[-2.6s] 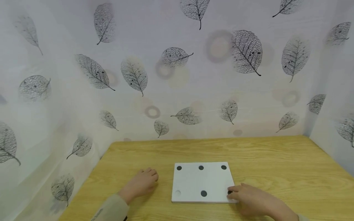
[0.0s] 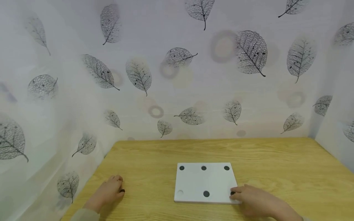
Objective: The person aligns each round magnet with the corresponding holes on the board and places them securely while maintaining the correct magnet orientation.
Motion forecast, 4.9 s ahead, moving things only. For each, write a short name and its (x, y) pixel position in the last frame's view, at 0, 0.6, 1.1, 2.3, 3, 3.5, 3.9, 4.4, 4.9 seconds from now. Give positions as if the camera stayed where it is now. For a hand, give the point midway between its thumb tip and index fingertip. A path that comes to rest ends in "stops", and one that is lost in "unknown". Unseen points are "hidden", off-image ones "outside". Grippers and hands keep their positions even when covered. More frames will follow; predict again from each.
round black magnet: (122, 191) (122, 189) (123, 189) (131, 189) (138, 189) (142, 189) (145, 189) (150, 188) (155, 188)
left hand: (122, 193) (120, 192) (122, 191) (130, 191) (136, 191) (140, 191) (144, 191) (148, 191) (152, 190)

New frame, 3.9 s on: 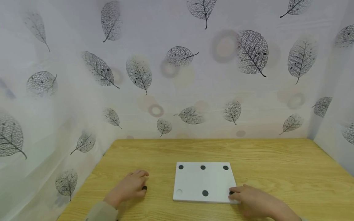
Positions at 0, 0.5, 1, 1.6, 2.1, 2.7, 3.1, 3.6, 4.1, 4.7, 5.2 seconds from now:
round black magnet: (144, 188) (149, 187) (154, 187) (160, 188) (167, 189) (172, 190) (174, 191) (175, 191) (177, 191) stops
left hand: (143, 190) (147, 190) (151, 189) (158, 190) (165, 191) (170, 192) (172, 193) (173, 192) (176, 193) (180, 192) (178, 194)

